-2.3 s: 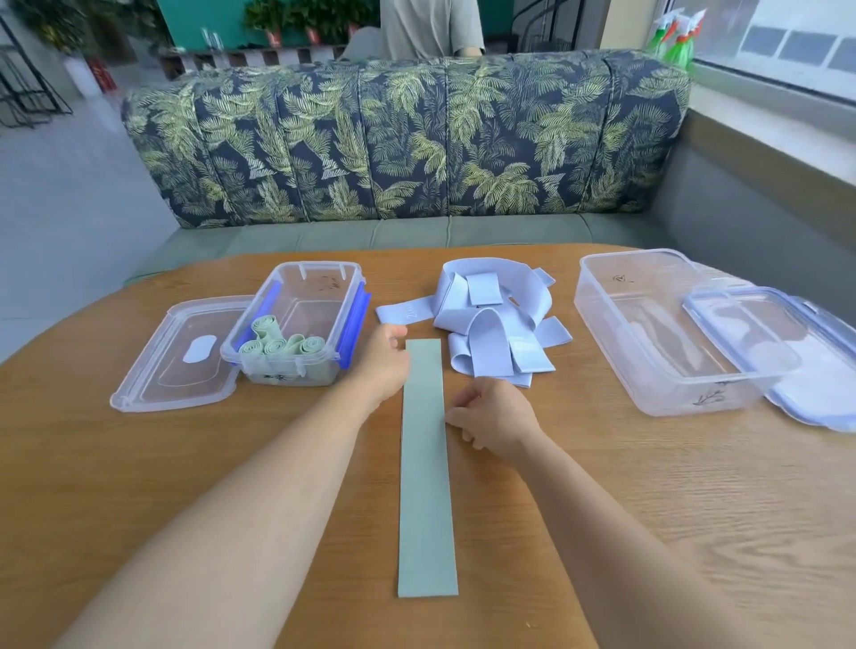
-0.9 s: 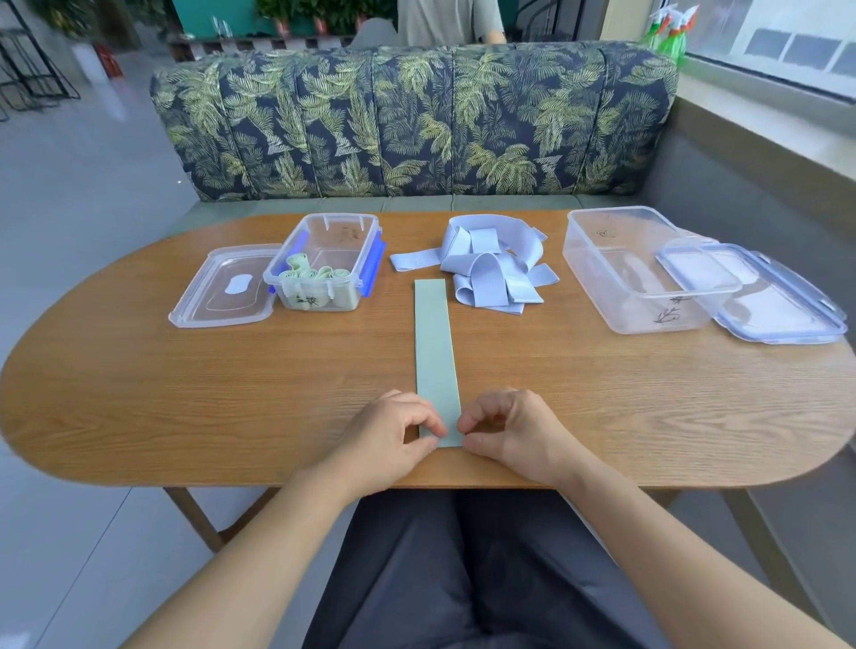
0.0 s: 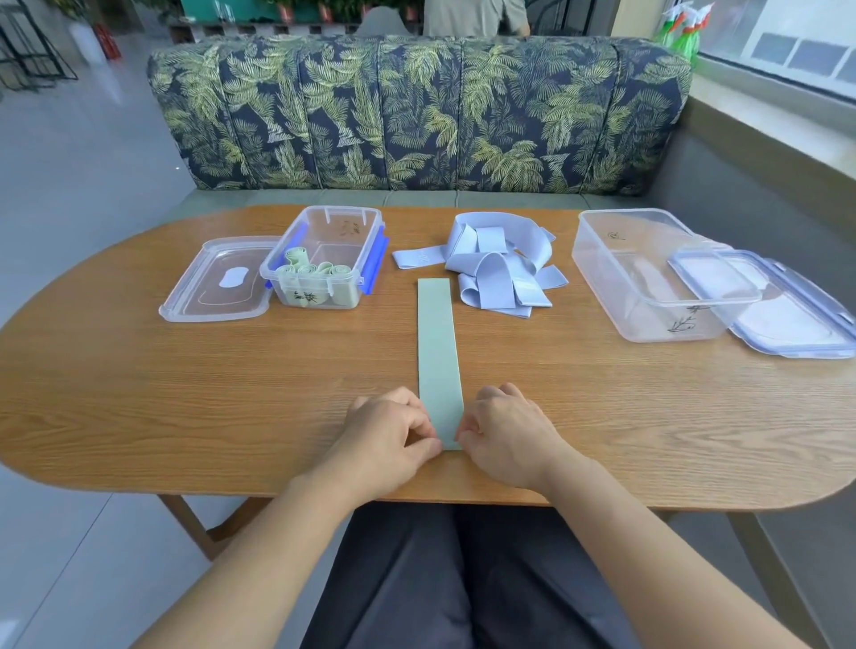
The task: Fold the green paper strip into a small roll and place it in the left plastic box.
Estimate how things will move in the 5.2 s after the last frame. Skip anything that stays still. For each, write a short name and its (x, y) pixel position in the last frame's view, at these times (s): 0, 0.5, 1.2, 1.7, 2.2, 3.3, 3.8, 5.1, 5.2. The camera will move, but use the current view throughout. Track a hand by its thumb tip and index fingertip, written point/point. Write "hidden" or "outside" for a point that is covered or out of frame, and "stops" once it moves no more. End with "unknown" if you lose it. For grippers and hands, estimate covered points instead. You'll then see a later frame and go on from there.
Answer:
left hand: (446, 436)/(435, 446) (445, 447)/(440, 448) (449, 443)/(444, 448) (450, 443)/(449, 443) (449, 427)/(450, 432) (450, 423)/(442, 434) (445, 435)/(440, 433) (439, 438)/(437, 416) (439, 436)/(434, 426)
right hand: (463, 418)/(457, 424) (469, 422)/(470, 439) (454, 431)/(449, 427) (463, 445)/(464, 458) (469, 444)/(459, 448) (467, 438)/(468, 448) (457, 430)/(461, 434) (455, 428)/(449, 432) (453, 424)/(443, 431)

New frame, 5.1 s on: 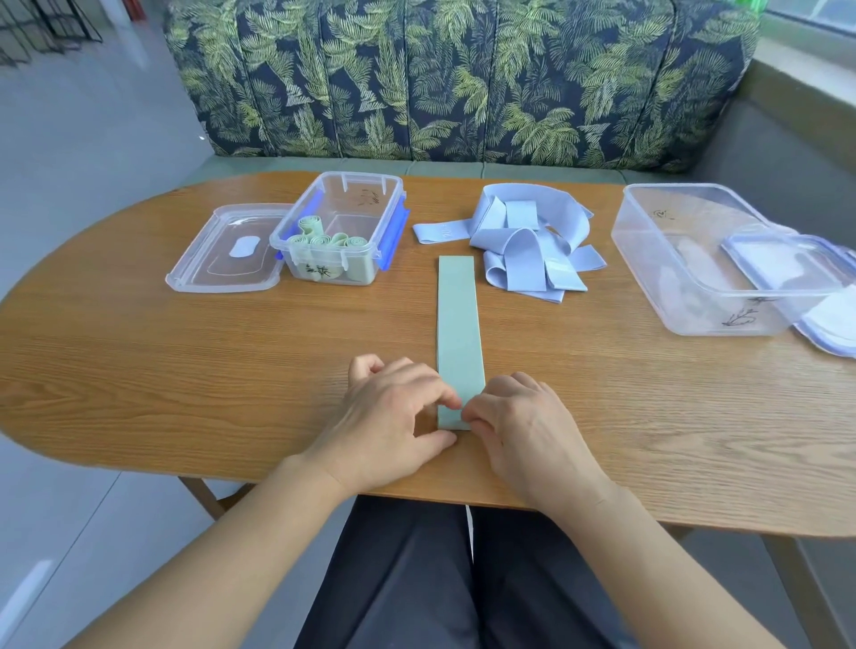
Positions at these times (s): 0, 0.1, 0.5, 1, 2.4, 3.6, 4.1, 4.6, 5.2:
left hand: (458, 432)/(456, 408) (457, 430)/(452, 419) (459, 419)/(455, 420) (459, 401)/(464, 397) (450, 403)/(442, 408) (469, 421)/(467, 421) (453, 375)/(439, 376) (446, 359)/(428, 378) (444, 366)/(434, 363)
right hand: (475, 421)/(468, 426) (473, 417)/(462, 424) (482, 418)/(473, 426) (474, 413)/(475, 417) (485, 414)/(483, 414) (492, 419)/(484, 425) stops

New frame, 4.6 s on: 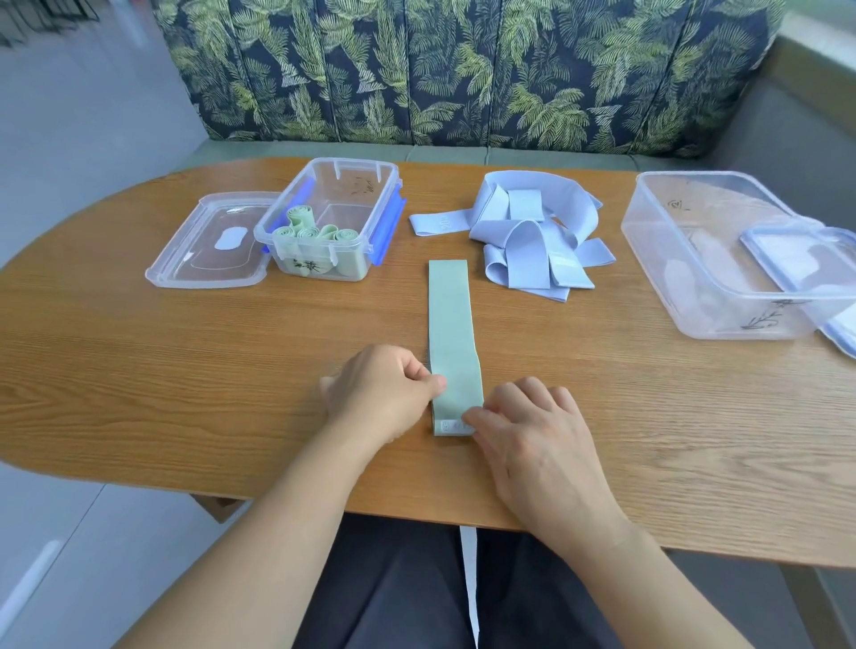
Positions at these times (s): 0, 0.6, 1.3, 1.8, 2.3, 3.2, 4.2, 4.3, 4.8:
green paper strip: (453, 345) (452, 344) (452, 341) (451, 335) (450, 327) (450, 317) (471, 357) stops
left hand: (440, 364)/(421, 384) (438, 371)/(427, 368) (447, 383)/(455, 382) (440, 379)/(454, 372) (432, 361)/(452, 360) (426, 333)/(441, 339) (459, 382)/(469, 376) (465, 381)/(470, 373) (456, 364)/(477, 339)
right hand: (494, 430)/(481, 431) (492, 431)/(481, 435) (471, 414)/(469, 415) (475, 397)/(467, 396) (483, 391)/(464, 386) (474, 367)/(457, 353) (494, 431)/(483, 410) (490, 413)/(474, 396) (486, 395)/(462, 378)

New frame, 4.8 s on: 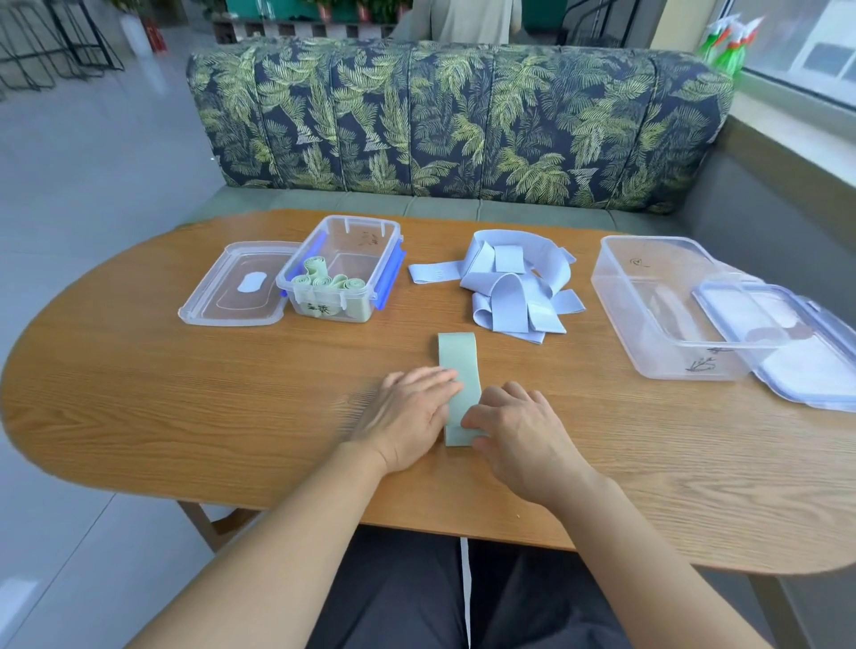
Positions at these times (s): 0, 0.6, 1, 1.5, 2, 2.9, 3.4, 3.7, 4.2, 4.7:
green paper strip: (463, 389) (460, 382) (460, 381) (459, 378) (459, 375) (458, 368) (457, 365) (456, 364) (461, 376) (465, 395)
left hand: (446, 397)/(465, 375) (442, 389)/(454, 376) (443, 389)/(455, 375) (444, 389)/(454, 376) (447, 382)/(454, 379) (438, 373)/(454, 378) (435, 370)/(456, 374) (433, 370)/(456, 372) (424, 370)/(450, 364) (454, 383)/(456, 368)
right hand: (470, 423)/(451, 409) (482, 434)/(469, 419) (477, 412)/(459, 410) (478, 416)/(471, 411) (475, 396)/(458, 387) (482, 405)/(473, 393) (474, 381)/(459, 379) (472, 383)/(463, 377) (477, 415)/(469, 393) (476, 411)/(467, 400)

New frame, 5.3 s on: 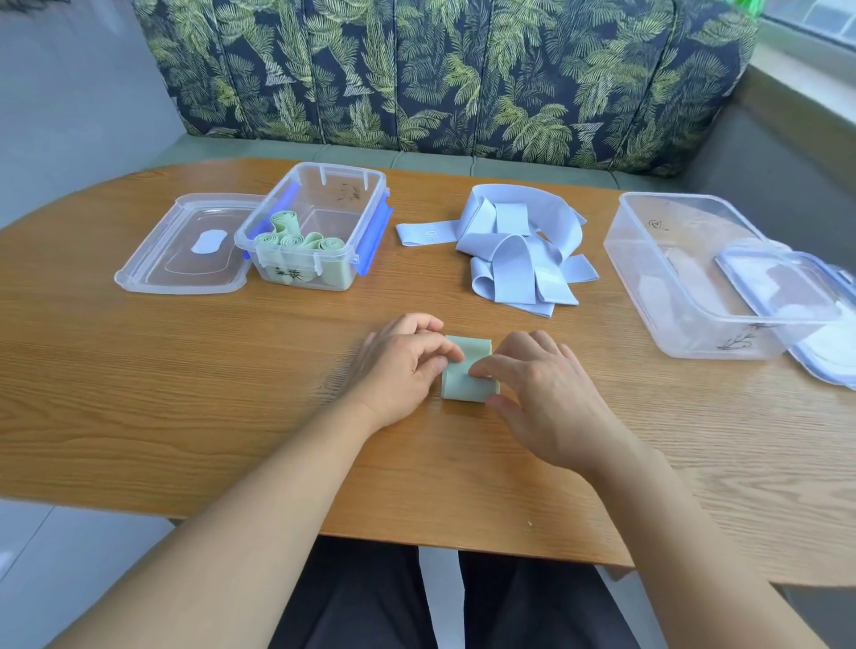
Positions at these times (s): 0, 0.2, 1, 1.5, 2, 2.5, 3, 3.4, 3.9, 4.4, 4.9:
green paper strip: (467, 371) (465, 369) (465, 354) (468, 351) (468, 342) (468, 341) (462, 324) (399, 278) (311, 184) (329, 217) (325, 220)
left hand: (446, 355)/(463, 358) (444, 353)/(463, 358) (424, 359)/(454, 319) (458, 360)/(460, 318) (456, 360)/(460, 318) (467, 363)/(461, 314) (471, 339)/(473, 321) (405, 289)/(421, 282) (333, 248)/(352, 249) (358, 345)/(357, 353) (358, 343)/(359, 353)
right hand: (488, 389)/(467, 364) (486, 376)/(461, 353) (485, 347)/(477, 334) (487, 335)/(485, 311) (490, 319)/(475, 312) (491, 322)/(477, 317) (490, 311)/(471, 314) (421, 282)/(410, 262) (352, 188)/(343, 188) (336, 213)/(332, 214) (334, 232)/(326, 231)

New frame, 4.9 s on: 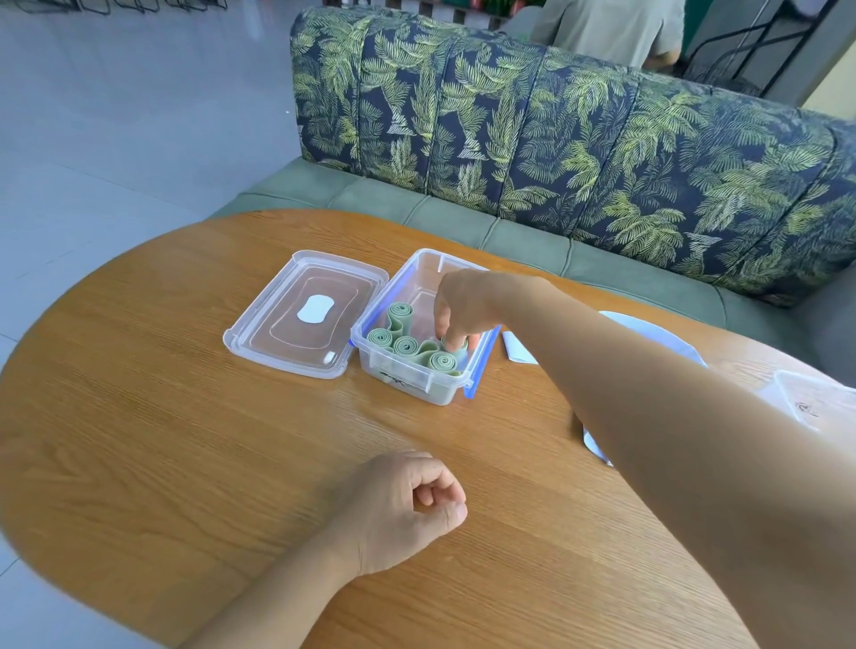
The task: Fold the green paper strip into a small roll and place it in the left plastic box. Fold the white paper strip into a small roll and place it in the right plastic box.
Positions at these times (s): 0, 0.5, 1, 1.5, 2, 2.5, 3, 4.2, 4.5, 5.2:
left hand: (466, 508)/(460, 510) (468, 510)/(461, 509) (470, 512)/(464, 510) (471, 422)/(478, 414) (480, 374)/(473, 352) (482, 374)/(456, 355) (486, 367)/(461, 347) (610, 562)/(576, 441) stops
right hand: (453, 348)/(443, 341) (455, 339)/(451, 334) (456, 335)/(451, 329) (454, 341)/(459, 323) (459, 339)/(463, 316) (472, 323)/(466, 318) (475, 313)/(461, 321) (704, 528)/(674, 520) (708, 472)/(685, 457) (666, 436)/(657, 425)

